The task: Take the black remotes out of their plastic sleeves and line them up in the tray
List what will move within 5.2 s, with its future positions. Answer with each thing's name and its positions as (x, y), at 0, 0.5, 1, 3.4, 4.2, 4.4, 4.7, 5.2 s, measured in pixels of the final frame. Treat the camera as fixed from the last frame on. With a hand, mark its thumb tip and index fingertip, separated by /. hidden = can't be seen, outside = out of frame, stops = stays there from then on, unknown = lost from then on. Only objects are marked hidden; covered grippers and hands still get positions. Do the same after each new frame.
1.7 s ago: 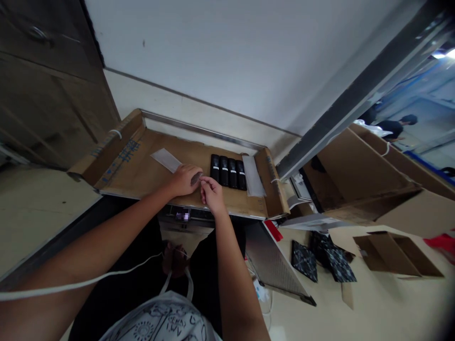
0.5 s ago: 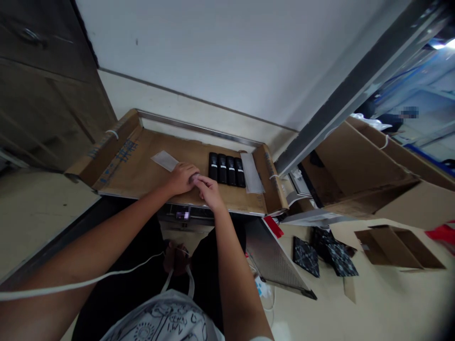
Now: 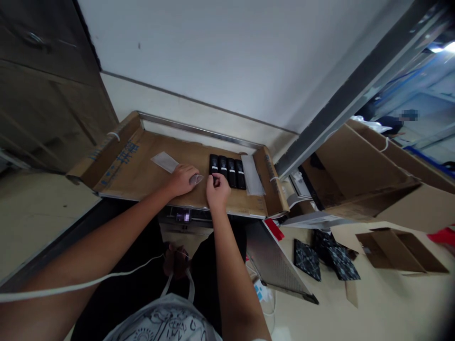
black remote with white label: (214, 168) (211, 166) (205, 169) (228, 290) (225, 291) (221, 287) (223, 287) (223, 292)
translucent plastic sleeve: (174, 167) (174, 167) (172, 166) (155, 177) stops
left hand: (199, 177)/(198, 177) (199, 177)/(197, 176) (196, 177)/(196, 176) (182, 184)/(181, 186) stops
right hand: (212, 176)/(212, 175) (204, 175)/(213, 173) (203, 179)/(208, 180) (220, 302)/(222, 304) (220, 304)/(218, 301) (217, 298)/(216, 295) (219, 299)/(217, 296) (219, 305)/(217, 300)

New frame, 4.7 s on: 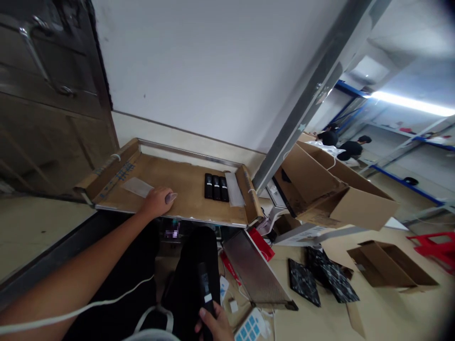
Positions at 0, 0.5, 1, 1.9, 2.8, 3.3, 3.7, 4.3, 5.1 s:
black remote with white label: (207, 297) (207, 300) (203, 291) (198, 198) (187, 199) (186, 192) (186, 190) (184, 186) (175, 180)
translucent plastic sleeve: (146, 190) (148, 192) (148, 191) (160, 183) (167, 180) (170, 175) (178, 175) (178, 176) (174, 178)
left hand: (174, 196)/(172, 198) (174, 196)/(171, 198) (175, 196)/(172, 198) (181, 193)/(184, 189) (185, 199)/(191, 190) (181, 189)/(183, 191) (183, 191)/(188, 190) (181, 194)/(186, 191) (182, 194)/(184, 193)
right hand: (203, 307)/(202, 311) (202, 311)/(201, 313) (198, 298)/(197, 301) (199, 201)/(199, 204) (188, 194)/(186, 189) (185, 197)/(187, 191) (187, 191)/(187, 187) (191, 188)/(192, 190) (184, 193)/(188, 192)

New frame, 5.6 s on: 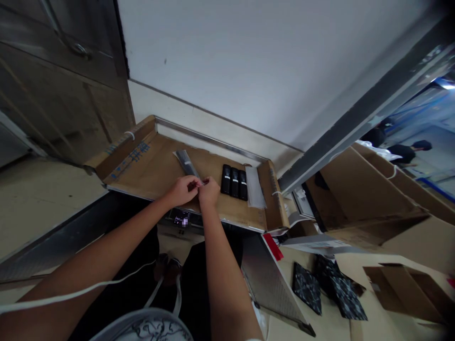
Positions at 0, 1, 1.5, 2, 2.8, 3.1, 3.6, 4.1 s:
black remote with white label: (188, 165) (183, 166) (183, 166) (185, 169) (189, 174) (187, 170) (152, 145) (149, 152)
translucent plastic sleeve: (189, 168) (185, 168) (186, 168) (188, 176) (190, 182) (190, 183) (146, 155) (144, 158)
left hand: (197, 188)/(200, 187) (196, 179)/(196, 180) (190, 174)/(190, 175) (172, 160)/(175, 158) (181, 164)/(182, 159) (200, 183)/(201, 174) (159, 160)/(161, 155) (201, 180)/(205, 176)
right hand: (202, 185)/(202, 182) (200, 184)/(199, 181) (199, 182)/(199, 180) (200, 195)/(198, 192) (211, 195)/(208, 191) (211, 195)/(209, 192) (211, 193)/(209, 192) (222, 196)/(221, 194)

